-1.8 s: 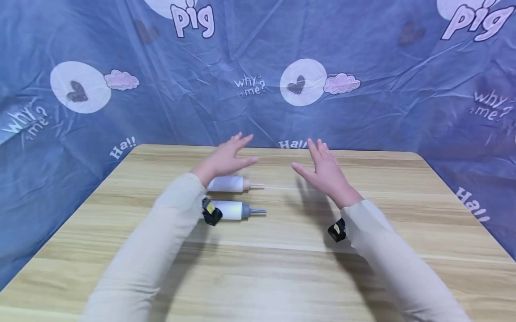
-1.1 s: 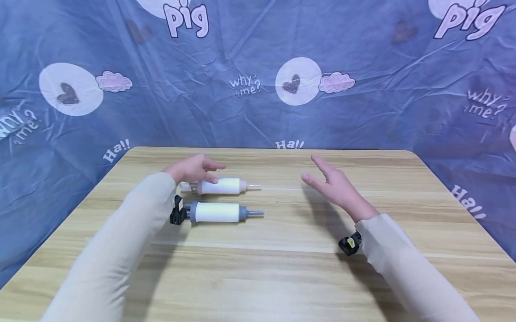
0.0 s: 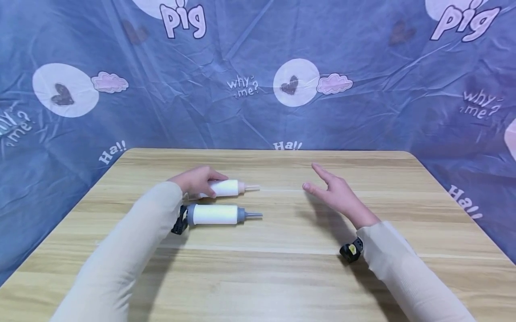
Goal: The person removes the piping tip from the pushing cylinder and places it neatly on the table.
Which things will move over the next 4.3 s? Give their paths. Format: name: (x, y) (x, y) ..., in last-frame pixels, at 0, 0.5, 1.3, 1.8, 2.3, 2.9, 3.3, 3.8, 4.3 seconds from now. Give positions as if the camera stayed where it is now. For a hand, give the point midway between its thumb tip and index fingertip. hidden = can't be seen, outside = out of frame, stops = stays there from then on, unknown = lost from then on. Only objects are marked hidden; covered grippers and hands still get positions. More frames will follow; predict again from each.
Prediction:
white piping cylinder with pink plunger: (219, 189) (220, 184) (244, 181) (257, 187) (259, 190) (263, 191) stops
pink screw collar: (241, 188) (243, 184) (273, 182) (287, 189) (292, 190) (294, 190) (295, 193) stops
thin pink piping tip: (252, 188) (253, 185) (286, 183) (300, 189) (305, 190) (308, 191) (308, 194) stops
left hand: (225, 188) (226, 184) (252, 182) (265, 187) (269, 190) (273, 191) (272, 193) stops

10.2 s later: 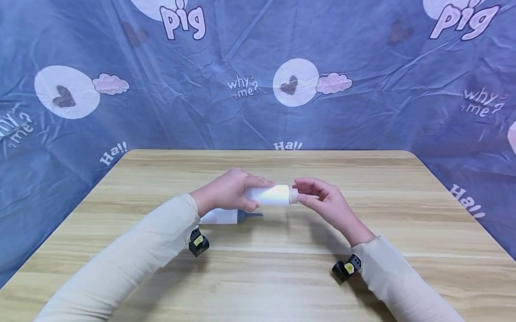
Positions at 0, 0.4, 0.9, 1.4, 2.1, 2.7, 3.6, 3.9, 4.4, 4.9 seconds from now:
right hand: (302, 191) (299, 194) (298, 197) stops

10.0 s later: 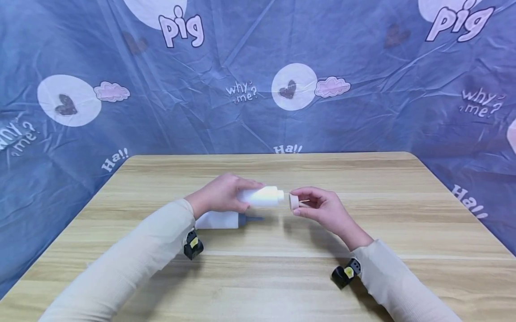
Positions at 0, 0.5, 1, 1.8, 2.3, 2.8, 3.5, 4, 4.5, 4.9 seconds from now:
white piping cylinder with pink plunger: (251, 197) (238, 190) (225, 183) (224, 186) (223, 188) (225, 190) (219, 188) stops
left hand: (261, 197) (247, 191) (232, 185) (229, 189) (229, 191) (229, 192) (238, 184) (264, 187) (285, 194) (289, 196)

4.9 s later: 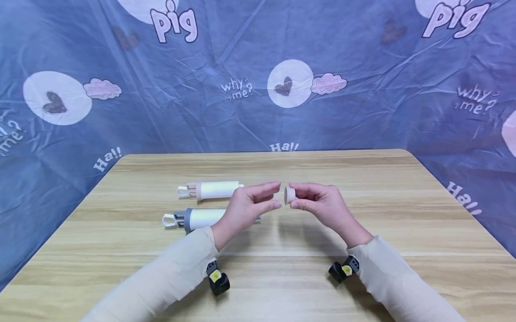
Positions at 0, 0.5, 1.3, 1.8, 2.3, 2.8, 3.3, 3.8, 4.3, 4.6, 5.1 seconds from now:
pink screw collar: (289, 195) (287, 197) (279, 191) (276, 190) (276, 192) (278, 197) stops
thin pink piping tip: (298, 199) (295, 201) (291, 197) (289, 196) (289, 196) (290, 196) (286, 197) (276, 200) stops

